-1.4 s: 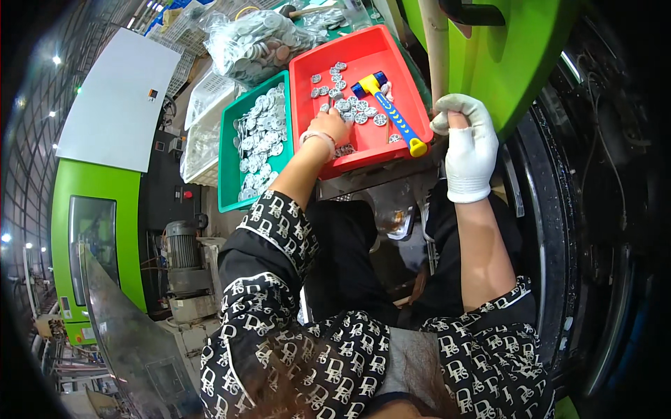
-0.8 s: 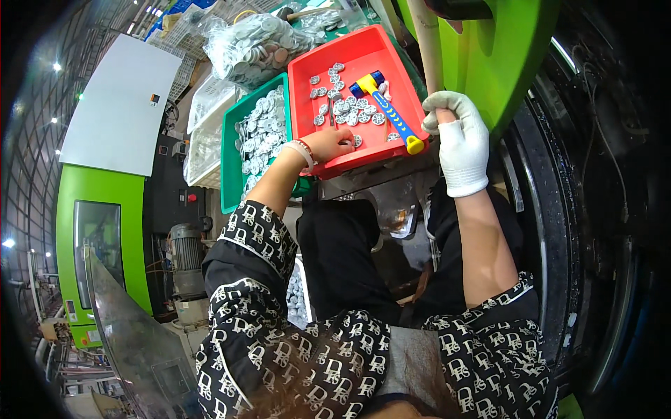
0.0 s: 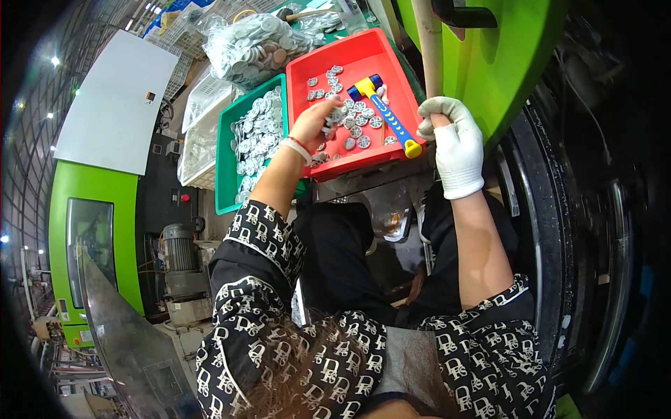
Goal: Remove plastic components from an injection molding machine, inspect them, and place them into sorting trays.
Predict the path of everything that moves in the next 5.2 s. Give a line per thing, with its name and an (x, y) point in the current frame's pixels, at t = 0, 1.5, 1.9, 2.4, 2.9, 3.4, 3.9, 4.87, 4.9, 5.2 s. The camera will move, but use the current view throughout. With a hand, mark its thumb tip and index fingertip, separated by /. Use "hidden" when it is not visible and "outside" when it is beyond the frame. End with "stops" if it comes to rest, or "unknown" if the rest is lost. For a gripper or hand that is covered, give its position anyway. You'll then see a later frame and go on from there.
handful of small grey discs: (328, 123) (323, 127) (353, 182) (355, 196) (351, 199) (381, 293) (385, 279) stops
small grey ribbed disc: hidden hidden hidden (364, 164) (357, 168) (545, 179) hidden hidden hidden hidden
left hand: (334, 99)/(343, 109) (316, 105)/(330, 102) (344, 153)/(362, 143) (342, 163)/(363, 167) (342, 166)/(359, 171) (386, 271)/(399, 268) (391, 264)/(399, 259) (388, 261)/(392, 263) (387, 261)/(391, 263) (389, 266)/(391, 272)

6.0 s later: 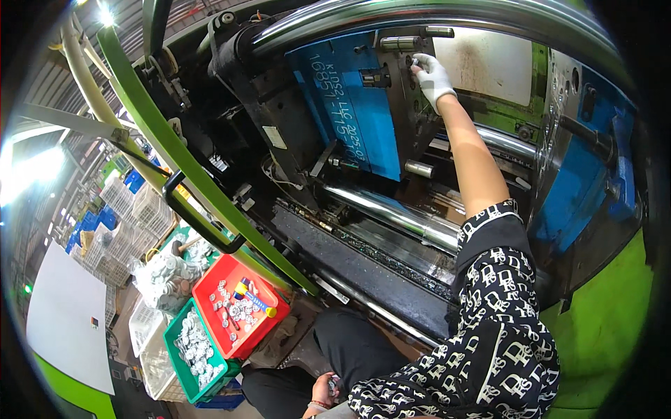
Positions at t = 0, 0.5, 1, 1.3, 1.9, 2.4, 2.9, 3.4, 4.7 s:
handful of small grey discs: (333, 387) (337, 387) (331, 379) (274, 346) (276, 351) (278, 357) (273, 357) (305, 378) (337, 391)
small grey ribbed disc: hidden hidden hidden hidden (276, 338) (273, 324) (266, 330) (414, 78) (422, 78)
left hand: (328, 375)/(333, 373) (331, 376)/(336, 375) (322, 372)/(325, 371) (288, 342)/(275, 336) (289, 336)/(254, 309) (268, 335)/(279, 329) (256, 330)/(270, 336) (290, 363)/(302, 363) (332, 377)/(337, 378)
right hand: (411, 67)/(414, 57) (410, 60)/(414, 53) (432, 70)/(427, 55) (303, 261)/(296, 257) (284, 341)/(281, 328) (274, 321)/(275, 313) (279, 338)/(262, 321) (415, 89)/(414, 72) (420, 78)/(423, 69)

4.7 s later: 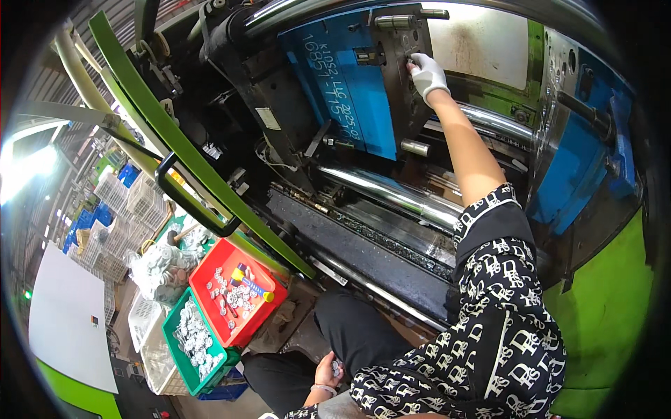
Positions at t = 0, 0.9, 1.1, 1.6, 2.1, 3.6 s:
handful of small grey discs: (337, 368) (315, 340) (313, 339) (300, 327) (304, 332) (339, 367)
small grey ribbed disc: hidden hidden hidden (287, 300) (282, 258) (417, 84)
left hand: (332, 354)/(336, 355) (302, 326)/(315, 321) (297, 322)/(311, 302) (282, 308)/(298, 313) (284, 314)/(302, 307) (335, 352)/(339, 354)
right hand: (409, 63)/(412, 56) (316, 227)/(305, 225) (312, 329)/(303, 321) (294, 299)/(295, 289) (293, 262)/(283, 243) (415, 85)/(421, 76)

